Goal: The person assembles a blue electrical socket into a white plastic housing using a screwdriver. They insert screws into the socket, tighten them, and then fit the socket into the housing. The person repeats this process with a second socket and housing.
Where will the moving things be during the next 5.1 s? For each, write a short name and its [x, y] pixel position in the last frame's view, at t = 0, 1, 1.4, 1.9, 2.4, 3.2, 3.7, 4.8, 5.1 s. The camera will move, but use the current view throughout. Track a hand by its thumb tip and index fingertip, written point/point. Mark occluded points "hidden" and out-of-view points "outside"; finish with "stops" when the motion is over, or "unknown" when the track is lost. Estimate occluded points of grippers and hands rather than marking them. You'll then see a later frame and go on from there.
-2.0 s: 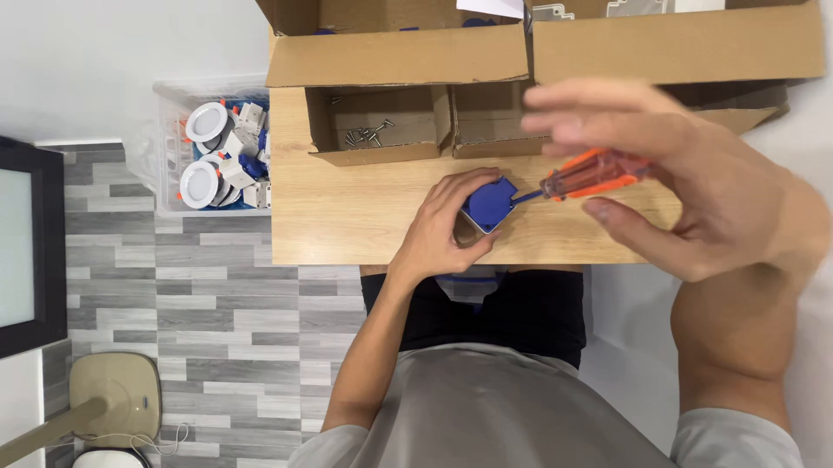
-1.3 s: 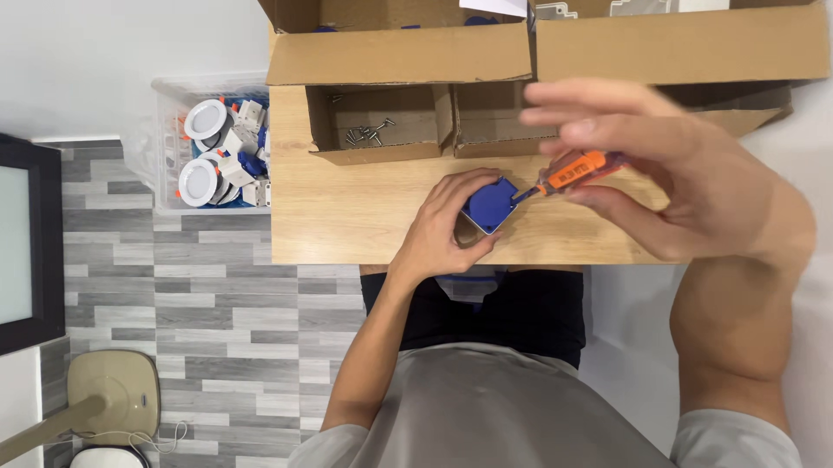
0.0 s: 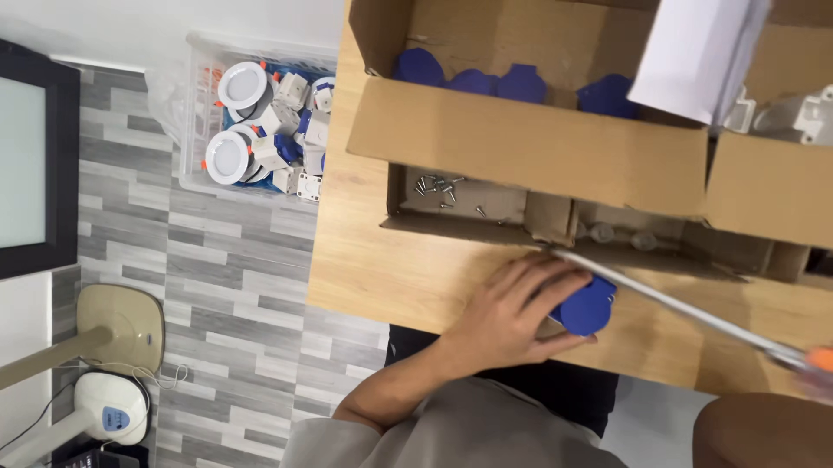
orange-handled screwdriver: hidden [603, 234] [655, 293] [675, 341] [751, 396] [703, 376] [740, 391] [668, 377] [648, 370]
small silver screw: hidden [459, 179] [505, 219] [531, 284] [556, 290] hidden hidden hidden hidden
small silver screw: hidden hidden hidden hidden hidden hidden hidden [521, 394] [528, 378]
left hand: [596, 332]/[592, 273] [595, 339]/[583, 278] [589, 376]/[569, 296] [554, 389]/[536, 334] [499, 373]/[491, 331] [469, 204]/[467, 191] [439, 186]/[462, 186] [520, 399]/[527, 395] [520, 379]/[527, 379]

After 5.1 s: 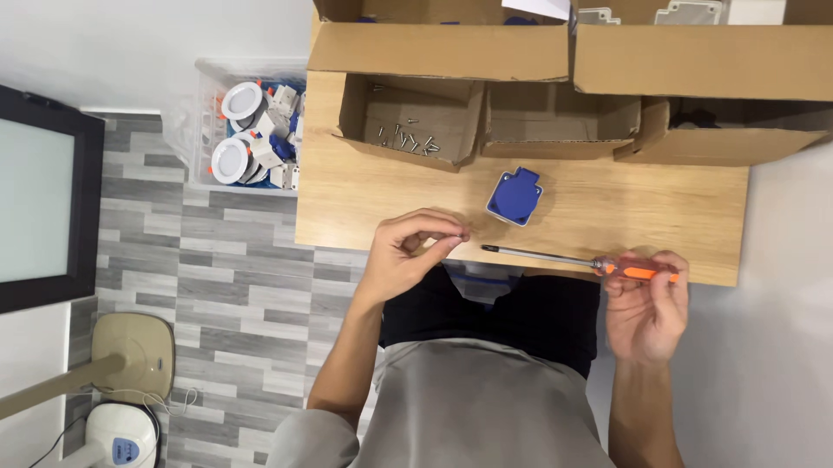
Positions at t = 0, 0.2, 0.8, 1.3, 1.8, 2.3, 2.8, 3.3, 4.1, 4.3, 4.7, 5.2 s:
orange-handled screwdriver: [592, 263] [586, 261] [582, 261] [626, 270] [704, 266] [731, 225] [676, 207] [649, 179] [635, 223] [648, 184] [639, 196] [655, 194]
small silver screw: [465, 237] [467, 240] [469, 238] [496, 254] [525, 258] [557, 221] [527, 221] [525, 221] [525, 224] [530, 223] [528, 227] [540, 226]
left hand: [459, 241]/[463, 235] [461, 242]/[465, 235] [464, 244]/[468, 236] [488, 258]/[495, 256] [508, 230]/[529, 193] [525, 236]/[526, 180] [529, 250]/[526, 179] [515, 239]/[527, 176] [519, 240]/[529, 176] [522, 239]/[530, 176] [519, 240]/[531, 178] [515, 242]/[532, 178]
right hand: [662, 272]/[660, 260] [657, 271]/[655, 260] [654, 272]/[654, 262] [700, 280]/[716, 258] outside/[818, 248] outside [762, 217]/[826, 147] [640, 182]/[746, 95] [662, 255]/[687, 177] [611, 190]/[711, 112] [638, 210]/[674, 140] [603, 192]/[698, 133]

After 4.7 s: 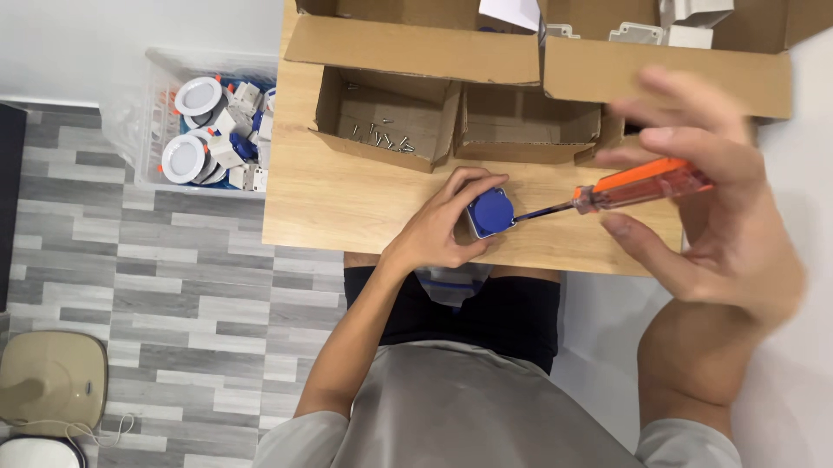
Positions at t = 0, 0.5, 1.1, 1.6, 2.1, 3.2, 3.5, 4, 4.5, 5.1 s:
orange-handled screwdriver: [614, 191] [624, 191] [616, 201] [610, 205] [615, 187] [600, 199] [605, 210] [603, 220] [597, 186] [620, 219]
small silver screw: [513, 221] [521, 221] [529, 222] [520, 221] [526, 220] [526, 220] [525, 222] [532, 219] [527, 209] hidden
right hand: [611, 205]/[648, 138] [577, 190]/[662, 136] [618, 216]/[636, 147] [548, 223]/[638, 152] [596, 208]/[643, 124] [557, 211]/[617, 153] [530, 223]/[621, 162] [626, 226]/[606, 201] [557, 203]/[625, 140] [667, 212]/[609, 213]

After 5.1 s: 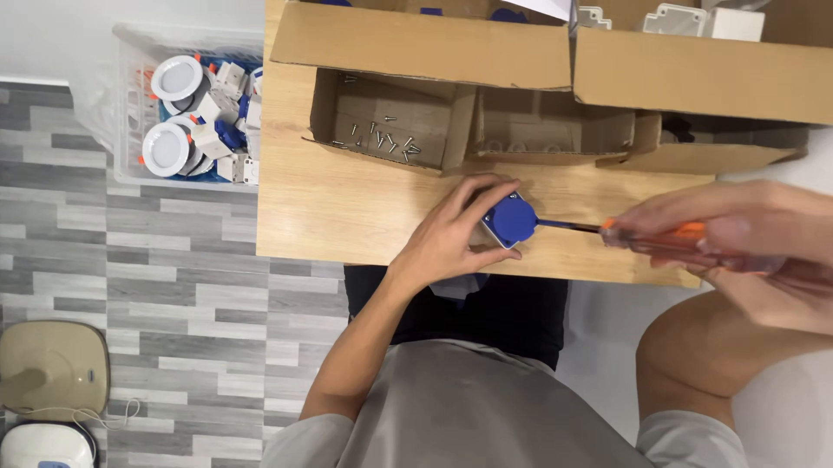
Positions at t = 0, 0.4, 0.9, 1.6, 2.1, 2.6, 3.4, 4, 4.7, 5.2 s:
orange-handled screwdriver: [657, 239] [665, 234] [594, 191] [484, 124] [570, 145] [603, 242] [561, 321] [563, 345] [614, 378] [744, 374]
small silver screw: hidden hidden hidden hidden [394, 115] [435, 205] [439, 316] [457, 352] [502, 390] [556, 358]
left hand: [520, 257]/[516, 187] [519, 259]/[512, 188] [521, 247]/[514, 183] [524, 248]/[516, 180] [527, 271]/[511, 197] [435, 245]/[432, 214] [437, 320]/[440, 311] [460, 357]/[459, 353] [496, 365]/[501, 341] [515, 270]/[537, 220]
right hand: [714, 237]/[643, 229] [643, 254]/[693, 252] unknown

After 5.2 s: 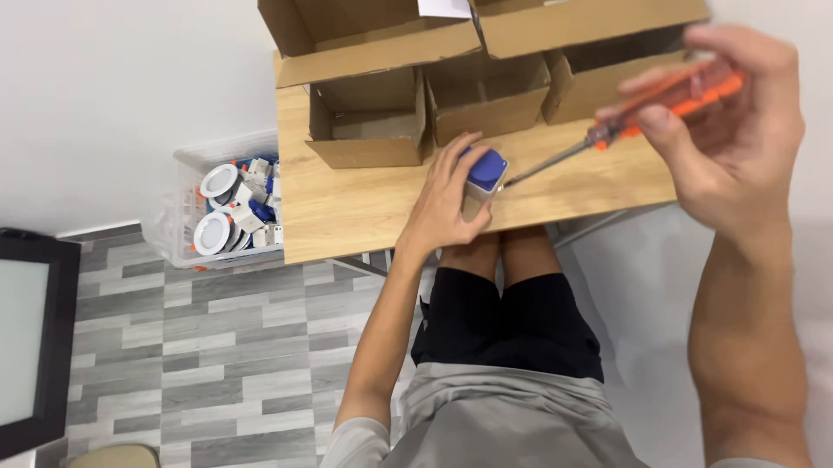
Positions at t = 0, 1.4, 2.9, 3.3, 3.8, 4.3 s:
orange-handled screwdriver: [622, 126] [528, 106] [538, 91] [527, 87] [482, 44] [480, 49]
blue socket in white housing: [485, 173] [477, 188] [477, 190] [474, 185] [462, 172] [461, 173]
small silver screw: [501, 187] [497, 197] [518, 184] [515, 173] [479, 128] [447, 66]
left hand: [492, 204]/[488, 148] [485, 213]/[487, 161] [498, 211]/[492, 164] [495, 205]/[482, 157] [484, 180]/[458, 137] [479, 172]/[455, 134]
right hand: [642, 107]/[690, 44] [514, 97]/[533, 103] [469, 108]/[527, 44] [531, 96]/[479, 34] [437, 83]/[462, 3] [499, 44]/[442, 32]

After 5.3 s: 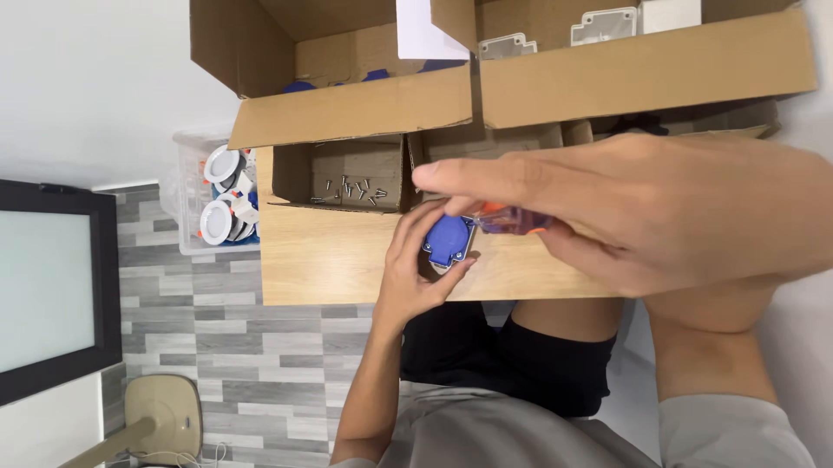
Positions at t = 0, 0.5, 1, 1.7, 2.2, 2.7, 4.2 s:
orange-handled screwdriver: [505, 221] [462, 205] [464, 237] [457, 234] [457, 230] [454, 233] [437, 209]
right hand: [545, 220]/[440, 194] [436, 210]/[447, 175] [481, 233]/[409, 205] [469, 238]/[393, 209] [433, 233]/[399, 200] [465, 230]/[390, 206] [422, 222]/[412, 181]

